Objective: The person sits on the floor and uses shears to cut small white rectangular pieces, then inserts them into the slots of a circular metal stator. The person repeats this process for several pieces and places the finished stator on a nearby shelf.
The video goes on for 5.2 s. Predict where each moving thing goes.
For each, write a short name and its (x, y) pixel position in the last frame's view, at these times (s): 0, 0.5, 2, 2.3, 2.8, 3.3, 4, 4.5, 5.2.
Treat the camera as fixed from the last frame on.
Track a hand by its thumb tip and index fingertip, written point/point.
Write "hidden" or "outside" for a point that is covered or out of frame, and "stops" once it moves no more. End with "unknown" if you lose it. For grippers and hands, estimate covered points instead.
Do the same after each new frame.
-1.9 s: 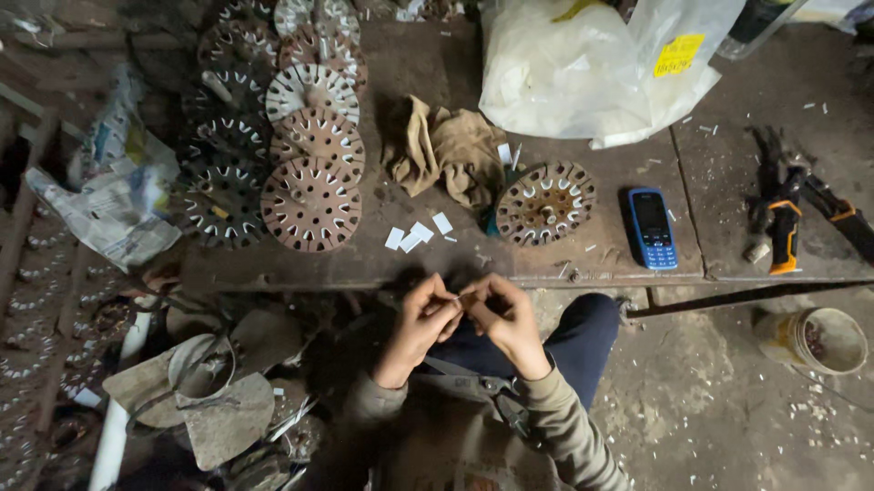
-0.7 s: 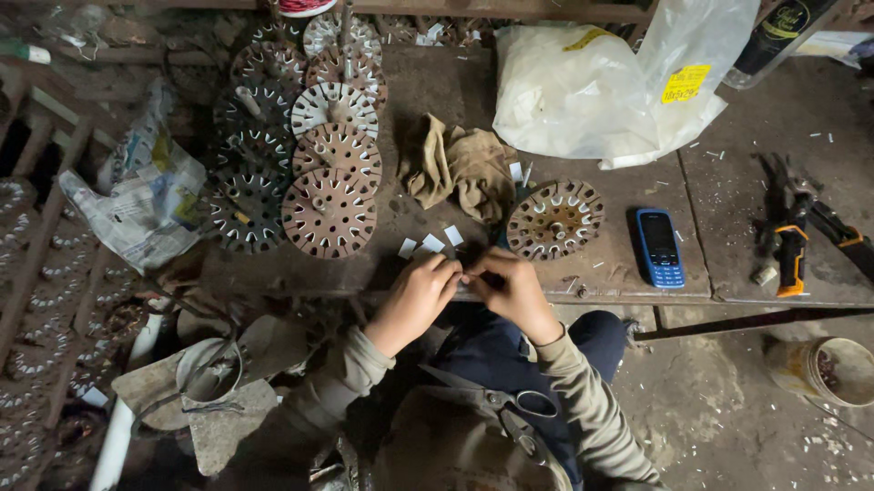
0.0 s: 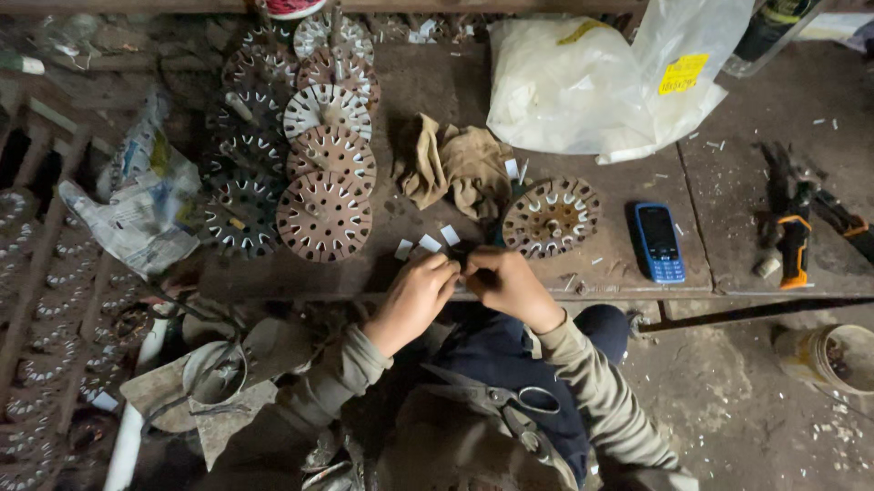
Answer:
large metal shears: (494, 396) (494, 396) (494, 396) (494, 396) (498, 405) (497, 401) (460, 347) stops
small white rectangular piece: (449, 235) (449, 235) (449, 235) (438, 248) (420, 270) (403, 291) (442, 313) (448, 321) (453, 340)
left hand: (454, 279)/(457, 269) (477, 252)/(468, 226) (535, 212)/(525, 198) (467, 224)/(466, 209) (456, 307)/(472, 279) (405, 299)/(402, 284) (435, 314)/(433, 304) (438, 326)/(436, 317) (445, 344)/(443, 340)
right hand: (472, 283)/(471, 274) (531, 244)/(544, 236) (541, 205)/(568, 168) (563, 405)/(566, 373) (534, 442)/(526, 402) (540, 427)/(522, 382) (447, 379)/(466, 372) (449, 383)/(468, 368) (461, 375)/(461, 349)

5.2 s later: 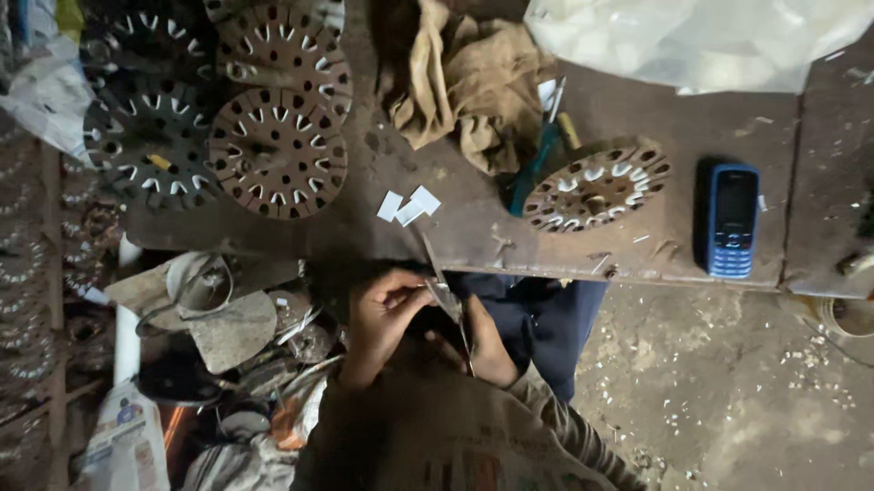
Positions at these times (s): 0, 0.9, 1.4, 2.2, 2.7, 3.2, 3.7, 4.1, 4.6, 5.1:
large metal shears: (451, 300) (490, 371) (510, 394) stops
small white rectangular piece: (438, 285) (465, 306) (515, 313) (460, 249) (456, 246) hidden hidden hidden hidden hidden
left hand: (429, 292)/(426, 286) (457, 316)/(457, 300) (509, 324)/(502, 326) (453, 251)/(448, 238) (448, 249)/(448, 240) (451, 252)/(453, 237) (449, 249)/(452, 237) (452, 246)/(456, 234) (500, 225)/(493, 182) (517, 195)/(549, 148)
right hand: (441, 335)/(446, 302) (533, 397)/(515, 351) (527, 327)/(526, 311) (471, 254)/(469, 246) (468, 255)/(466, 243) (471, 255)/(474, 244) (466, 258)/(468, 244) (468, 251)/(473, 240) (547, 254)/(565, 225) (567, 210)/(582, 184)

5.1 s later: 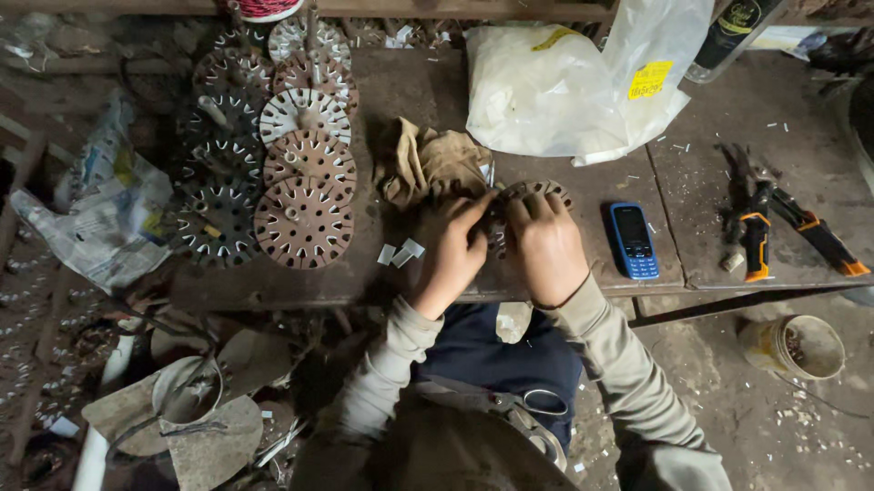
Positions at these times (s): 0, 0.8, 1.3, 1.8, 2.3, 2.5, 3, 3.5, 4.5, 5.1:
large metal shears: (500, 402) (500, 402) (500, 402) (525, 391) (457, 331) (459, 328) (465, 336) (468, 331) hidden (455, 331)
small white rectangular piece: (400, 258) (400, 258) (408, 271) (415, 285) (436, 292) (438, 297) (437, 301) (451, 307) hidden (430, 306)
left hand: (479, 230)/(491, 194) (511, 207)/(497, 181) (440, 223)/(438, 216) (412, 308)/(413, 279) (432, 301)/(431, 285) (435, 305)/(432, 294) (441, 310)/(439, 299) (445, 313)/(442, 303) (455, 291)/(444, 284) (431, 313)/(427, 305)
right hand: (512, 228)/(514, 208) (526, 196)/(545, 154) (538, 433)/(544, 396) (538, 405)/(544, 379) (457, 389)/(471, 368) (450, 373)/(470, 363) (459, 371)/(473, 367) (451, 369)/(471, 357) (452, 362)/(453, 351) (448, 363)/(468, 362)

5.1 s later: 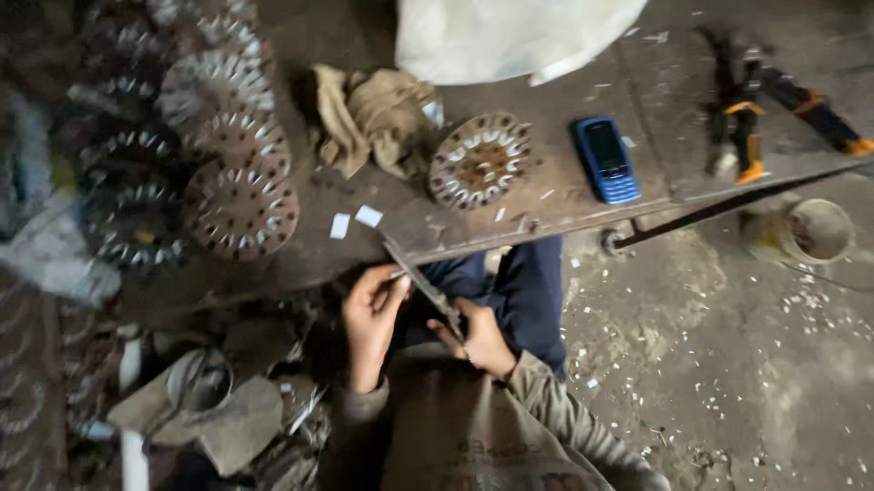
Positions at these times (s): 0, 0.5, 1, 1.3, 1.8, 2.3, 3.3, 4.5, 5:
rusty slotted stator with shaft: (479, 161) (479, 161) (479, 161) (479, 161) (479, 161) (479, 161) (479, 161) (479, 161) (488, 142)
large metal shears: (433, 295) (490, 340) (484, 335) stops
small white rectangular piece: (399, 274) (426, 268) (467, 271) (454, 274) (413, 251) (401, 245) hidden (421, 212) hidden
left hand: (403, 281)/(398, 273) (422, 277)/(419, 264) (461, 282)/(459, 273) (455, 281)/(446, 286) (405, 255)/(400, 249) (394, 249)/(391, 240) (397, 248)/(395, 237) (393, 217)/(391, 200) (442, 193)/(440, 154)
right hand: (432, 327)/(452, 322) (514, 354)/(513, 342) (479, 281)/(480, 272) (461, 274)/(463, 270) (423, 261)/(417, 246) (416, 253)/(409, 244) (413, 249)/(410, 244) (436, 231)/(445, 214) (465, 188)/(464, 168)

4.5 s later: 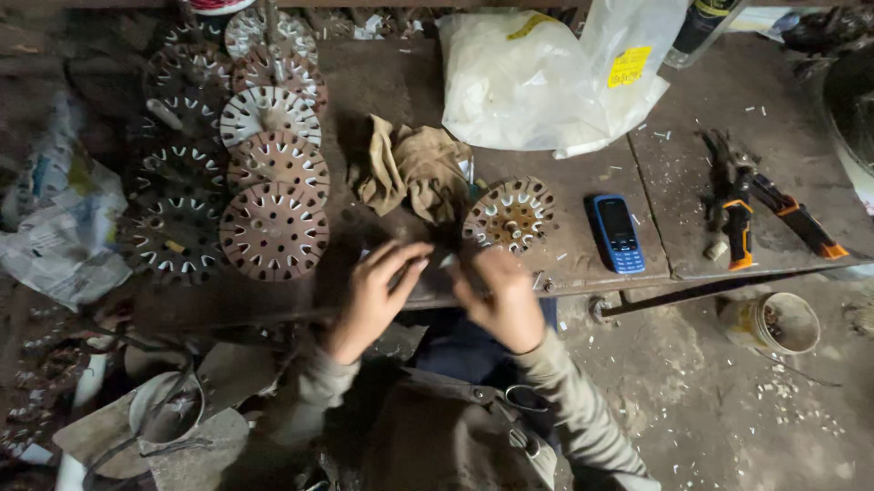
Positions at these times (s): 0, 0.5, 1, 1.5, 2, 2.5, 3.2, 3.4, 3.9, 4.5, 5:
rusty slotted stator with shaft: (509, 217) (518, 206) (509, 211) (514, 219) (541, 260) (543, 267) (460, 166) (429, 104) (387, 57) (389, 64) (389, 64)
left hand: (422, 262)/(423, 246) (465, 245)/(469, 210) (489, 230)/(476, 197) (495, 221)/(482, 199) (521, 266)/(519, 246) (540, 242)/(542, 230) (459, 126)/(434, 126) (424, 69)/(405, 67) (379, 39)/(369, 28) (413, 247)/(390, 216) (370, 292)/(399, 262)
right hand: (459, 279)/(470, 265) (492, 244)/(494, 226) (508, 220)/(525, 176) (505, 213)/(517, 176) (538, 268)/(563, 238) (542, 295)/(563, 275) (523, 337)/(548, 314) (507, 338)/(529, 320) (497, 337)/(518, 323) (489, 339)/(509, 327) (490, 345)/(509, 333)

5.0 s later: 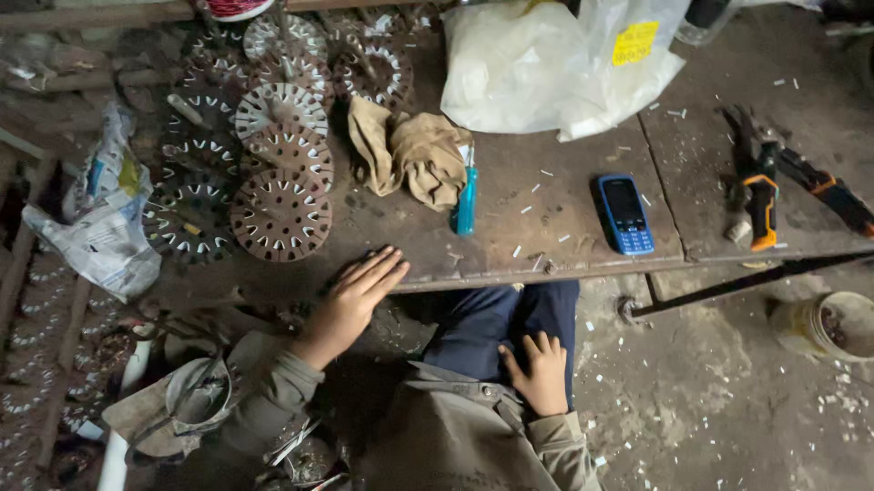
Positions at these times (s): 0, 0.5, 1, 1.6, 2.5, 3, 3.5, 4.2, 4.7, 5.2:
large metal shears: (485, 391) (485, 391) (485, 391) (485, 391) (485, 391) (485, 391) (485, 391) (492, 371) (521, 295) (512, 167)
plastic bag of white pieces: (515, 70) (515, 70) (515, 70) (515, 70) (531, 56) (548, 31) outside (483, 90) stops
small white rectangular piece: (464, 153) (464, 153) (464, 153) (479, 166) hidden hidden hidden hidden hidden hidden
left hand: (375, 289)/(402, 259) (380, 250)/(400, 230) (475, 70)/(493, 52) (471, 167)/(469, 155) (509, 91)/(503, 62) unknown
right hand: (503, 350)/(524, 339) (506, 351)/(528, 339) (514, 352)/(534, 342) (504, 348)/(522, 335) (523, 340)/(535, 338) (633, 85)/(728, 15) outside (517, 397)/(509, 333) (529, 334)/(561, 314) (528, 186)/(533, 158)

